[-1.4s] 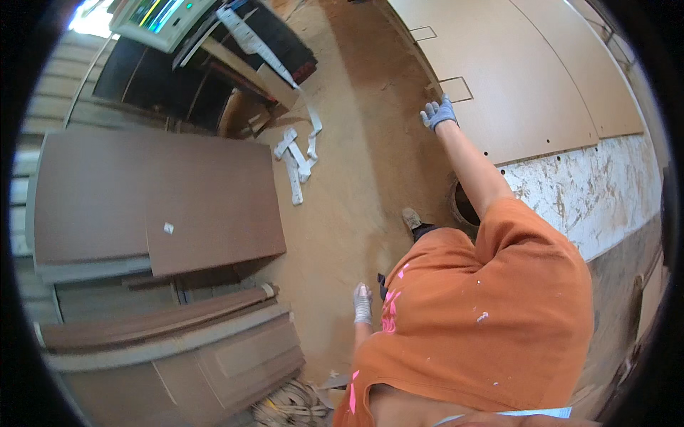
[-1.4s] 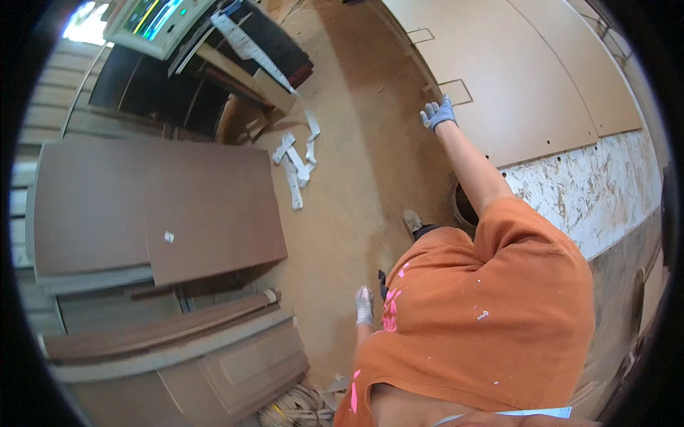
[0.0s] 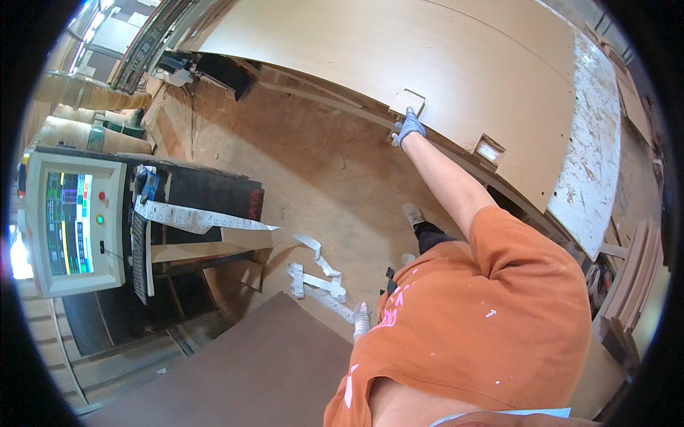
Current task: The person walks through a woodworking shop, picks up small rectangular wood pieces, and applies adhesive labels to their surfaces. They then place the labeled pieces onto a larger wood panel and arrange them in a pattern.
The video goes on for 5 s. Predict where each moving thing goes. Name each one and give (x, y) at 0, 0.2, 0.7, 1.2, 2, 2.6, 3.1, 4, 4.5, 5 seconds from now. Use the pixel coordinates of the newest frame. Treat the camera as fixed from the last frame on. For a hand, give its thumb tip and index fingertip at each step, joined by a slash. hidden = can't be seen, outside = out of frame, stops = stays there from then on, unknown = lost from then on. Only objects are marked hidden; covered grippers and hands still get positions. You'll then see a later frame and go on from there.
small rectangular wood piece: hidden hidden (390, 117) (453, 151) (545, 203) (508, 278) (515, 264) (530, 188) stops
small rectangular wood piece: (407, 104) (406, 105) (391, 109) (456, 145) (549, 200) (508, 282) (518, 259) (534, 182) stops
large wood panel with two notches: (411, 53) (411, 53) (411, 53) (411, 53) (431, 55) (416, 96) (411, 95) stops
left hand: (366, 301)/(368, 305) (368, 290)/(370, 294) (346, 252)/(348, 256) (340, 225)/(341, 228) (426, 120)/(420, 124) (384, 176)/(382, 175) (397, 173)/(394, 172) (381, 166)/(379, 147) (389, 153)/(381, 144) (397, 163)/(388, 146)
right hand: (409, 109)/(406, 118) (407, 112)/(401, 125) (395, 112)/(391, 120) (459, 147)/(456, 152) (548, 204)/(543, 206) (505, 289)/(503, 282) (518, 270)/(517, 267) (516, 221)/(528, 214) (505, 236)/(515, 231) (489, 234)/(497, 227)

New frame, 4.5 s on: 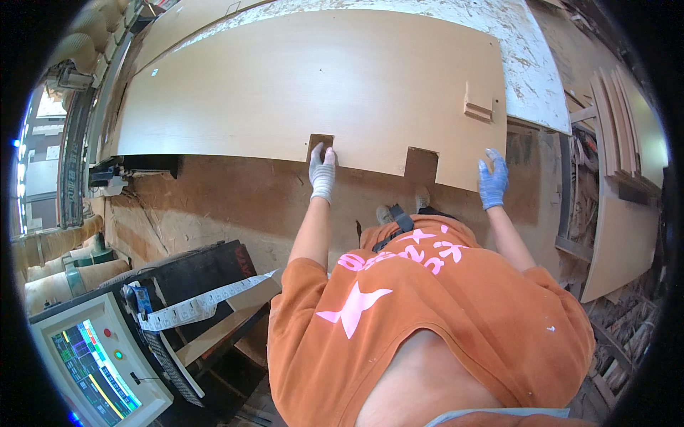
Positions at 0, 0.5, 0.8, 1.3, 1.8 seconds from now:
left hand: (334, 148)/(322, 143) (346, 153)/(329, 142) (351, 145)/(327, 138) (364, 162)/(339, 137) (405, 208)/(408, 196)
right hand: (480, 161)/(487, 151) (466, 168)/(469, 157) (432, 174)/(429, 160) (427, 171)/(422, 162) (446, 163)/(439, 158)

